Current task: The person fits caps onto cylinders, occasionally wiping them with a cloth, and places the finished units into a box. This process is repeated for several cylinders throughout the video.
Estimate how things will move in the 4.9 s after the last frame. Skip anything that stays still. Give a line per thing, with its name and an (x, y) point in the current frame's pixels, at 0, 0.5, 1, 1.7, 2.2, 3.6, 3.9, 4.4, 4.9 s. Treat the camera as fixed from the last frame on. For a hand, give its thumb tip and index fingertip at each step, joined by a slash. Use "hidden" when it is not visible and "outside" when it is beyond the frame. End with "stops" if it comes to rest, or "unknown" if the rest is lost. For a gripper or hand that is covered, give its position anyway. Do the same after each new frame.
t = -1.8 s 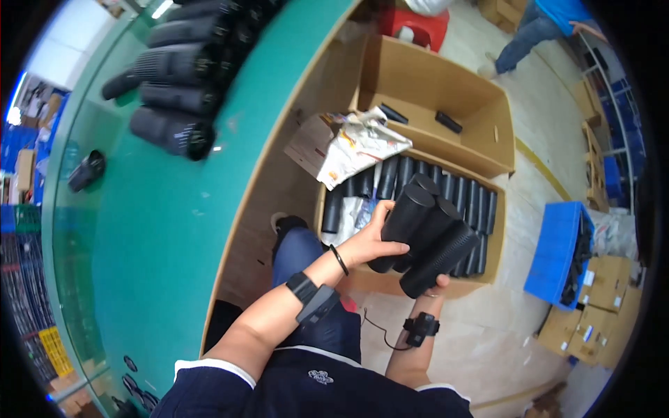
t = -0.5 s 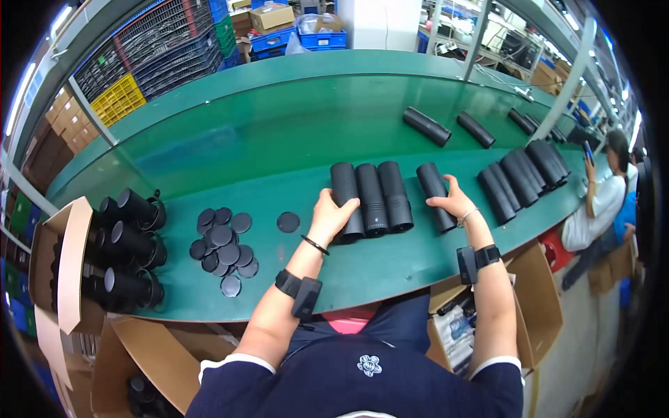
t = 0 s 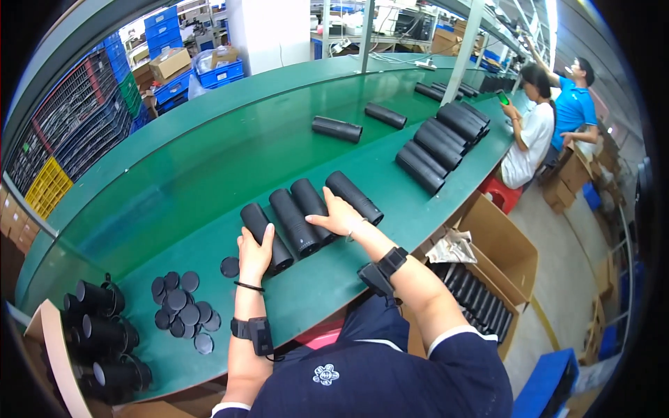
black plastic cylinder: (311, 207) (341, 211) (351, 224) (331, 234) (330, 238) (293, 138) stops
black plastic cylinder: (353, 198) (353, 198) (353, 198) (353, 198) (353, 198) (340, 212) (339, 238) (343, 231) (357, 234)
left hand: (272, 228)/(242, 228) (276, 226)/(243, 214) (362, 240)/(340, 205) (341, 243)/(332, 215) (343, 252)/(319, 215) (313, 232)/(304, 209) (362, 257)/(346, 215) (339, 217)/(344, 208) (381, 250)/(365, 215)
right hand: (310, 219)/(327, 186) (342, 237)/(346, 200) (370, 220)/(360, 198) (342, 236)/(330, 212) (346, 242)/(338, 209) (354, 230)/(347, 192) (373, 234)/(360, 211) (369, 223)/(364, 207) (373, 224)/(361, 213)

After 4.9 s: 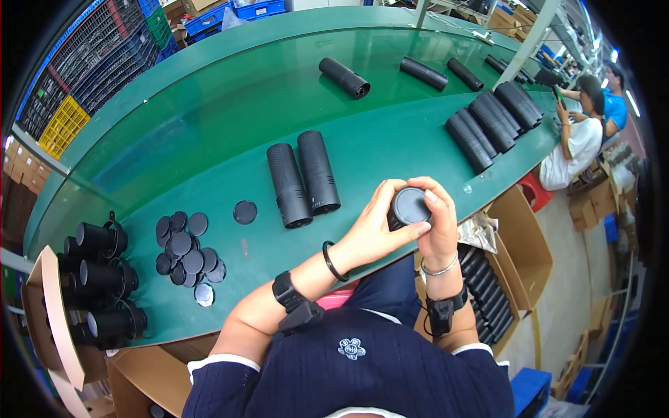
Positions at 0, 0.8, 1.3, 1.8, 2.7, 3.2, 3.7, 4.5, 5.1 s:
black plastic cylinder: (289, 185) (289, 185) (289, 185) (289, 185) (289, 185) (289, 185) (289, 185) (307, 211) (261, 214)
black plastic cylinder: (318, 171) (318, 171) (318, 171) (338, 171) (383, 215) (369, 212) (338, 125) (313, 88) (313, 88)
black plastic cylinder: (409, 209) (357, 124) (308, 85) stops
left hand: (423, 228)/(413, 182) (275, 158)/(268, 139) (276, 179)/(272, 166) (300, 183)/(291, 159) (400, 240)/(392, 191) (375, 234)/(372, 186) (301, 149)/(252, 127) (325, 236)/(301, 186) (240, 226)/(252, 188)
right hand: (421, 195)/(409, 178) (367, 169)/(378, 126) (310, 105)/(323, 83) (342, 172)/(351, 128) (410, 217)/(393, 190) (373, 241)/(381, 180) (340, 159)/(351, 118) (317, 194)/(308, 186) (302, 236)/(279, 191)

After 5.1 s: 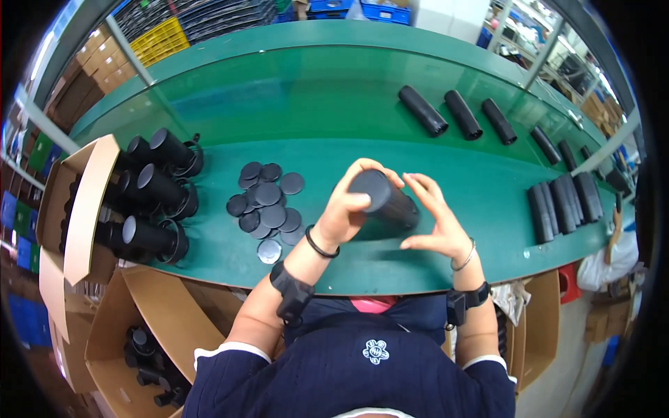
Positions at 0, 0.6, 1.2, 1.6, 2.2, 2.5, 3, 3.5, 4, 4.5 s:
black plastic cylinder: (384, 200) (378, 97) (427, 112) stops
black plastic cylinder: hidden hidden hidden (477, 368) (477, 368) (477, 368) (477, 347) (563, 311) (480, 193) (445, 184)
black plastic cylinder: hidden hidden hidden (477, 391) (456, 389) (467, 375) (474, 358) (551, 333) (486, 206) (454, 202)
black plastic cylinder: hidden hidden hidden (473, 377) (473, 377) (473, 377) (480, 351) (568, 323) (499, 232) (478, 207)
left hand: (372, 201)/(388, 173) (348, 172)/(349, 150) (430, 186)/(456, 205) (527, 298)/(521, 302) (478, 333)/(474, 338) (466, 343)/(461, 341) (473, 355)/(462, 343) (542, 333)/(551, 299) (478, 187)/(444, 181) (454, 196)/(429, 164)
right hand: (410, 234)/(407, 187) (390, 126)/(400, 99) (518, 250)/(511, 246) (464, 364)/(462, 364) (445, 387)/(449, 396) (458, 377)/(458, 375) (465, 362)/(468, 364) (537, 344)/(557, 332) (485, 207)/(490, 178) (454, 205)/(476, 173)

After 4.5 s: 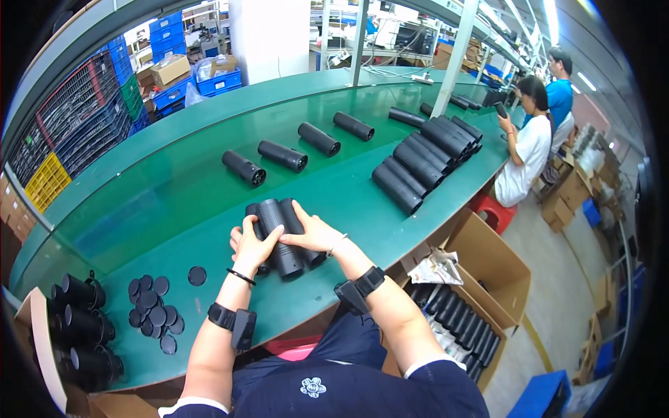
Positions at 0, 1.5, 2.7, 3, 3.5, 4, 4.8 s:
black plastic cylinder: (256, 230) (224, 274) (234, 258) (220, 261) (232, 257) (232, 262) (232, 166)
black plastic cylinder: (279, 238) (253, 228) stops
black plastic cylinder: (300, 230) (212, 242) stops
left hand: (282, 232)/(253, 217) (244, 283)/(235, 251) (255, 273)/(231, 235) (237, 267)/(217, 235) (251, 273)/(230, 236) (246, 278)/(228, 241) (196, 251)/(202, 235)
right hand: (282, 240)/(297, 199) (246, 272)/(235, 253) (240, 248)/(231, 237) (246, 263)/(239, 237) (233, 282)/(226, 231) (237, 283)/(225, 239) (233, 178)/(237, 156)

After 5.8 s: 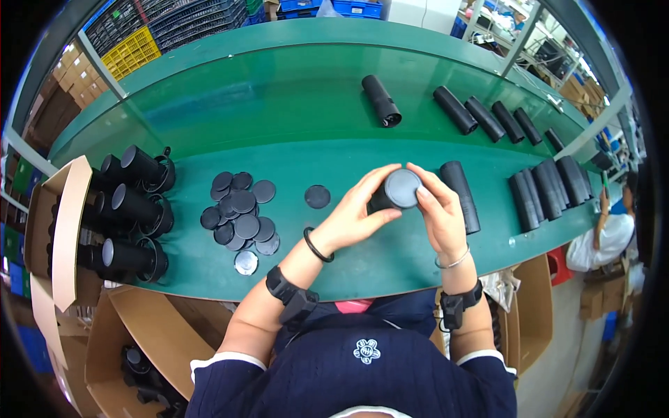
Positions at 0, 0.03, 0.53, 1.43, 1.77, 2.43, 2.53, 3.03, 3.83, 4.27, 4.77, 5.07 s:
black plastic cylinder: (395, 191) (395, 190) (418, 180) (417, 96) (419, 105) stops
black plastic cylinder: (461, 194) (461, 194) (461, 194) (461, 194) (461, 194) (409, 198) (413, 200) (428, 200) (423, 192) (422, 200) (418, 189) (417, 196)
left hand: (400, 219)/(400, 167) (400, 215)/(399, 163) (416, 193)/(407, 163) (372, 185)/(373, 177) (372, 185)/(375, 181) (413, 222)/(407, 176) (415, 220)/(412, 176) (427, 219)/(417, 174) (414, 210)/(414, 159) (408, 215)/(414, 171) (409, 205)/(415, 163) (404, 211)/(409, 167)
right hand: (419, 194)/(410, 167) (418, 190)/(409, 165) (421, 181)/(413, 158) (419, 115)/(431, 99) (452, 162)/(468, 134) (428, 192)/(416, 168) (429, 191)/(417, 169) (437, 195)/(426, 174) (405, 207)/(425, 163) (406, 223)/(421, 172) (403, 205)/(422, 162) (398, 209)/(419, 168)

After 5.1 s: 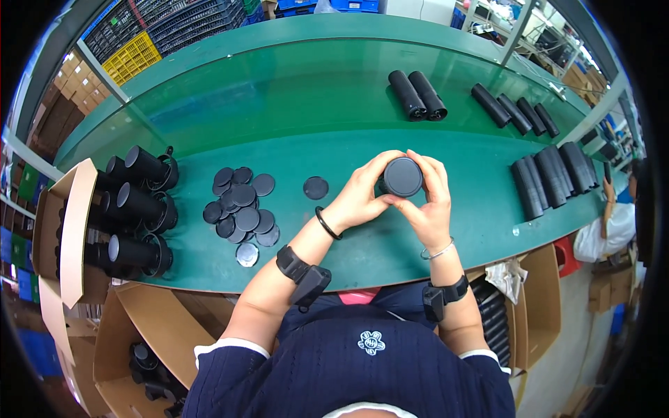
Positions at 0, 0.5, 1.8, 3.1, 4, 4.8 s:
black plastic cylinder: (400, 178) (399, 180) (411, 166) (409, 178) (391, 190) (407, 173)
left hand: (399, 199)/(402, 154) (402, 197)/(401, 154) (409, 188)/(407, 143) (409, 200)/(409, 158) (417, 211)/(422, 181) (416, 198)/(410, 151)
right hand: (392, 196)/(411, 154) (414, 183)/(406, 156) (401, 178)/(417, 138) (397, 199)/(414, 150) (441, 197)/(432, 170) (403, 191)/(416, 152)

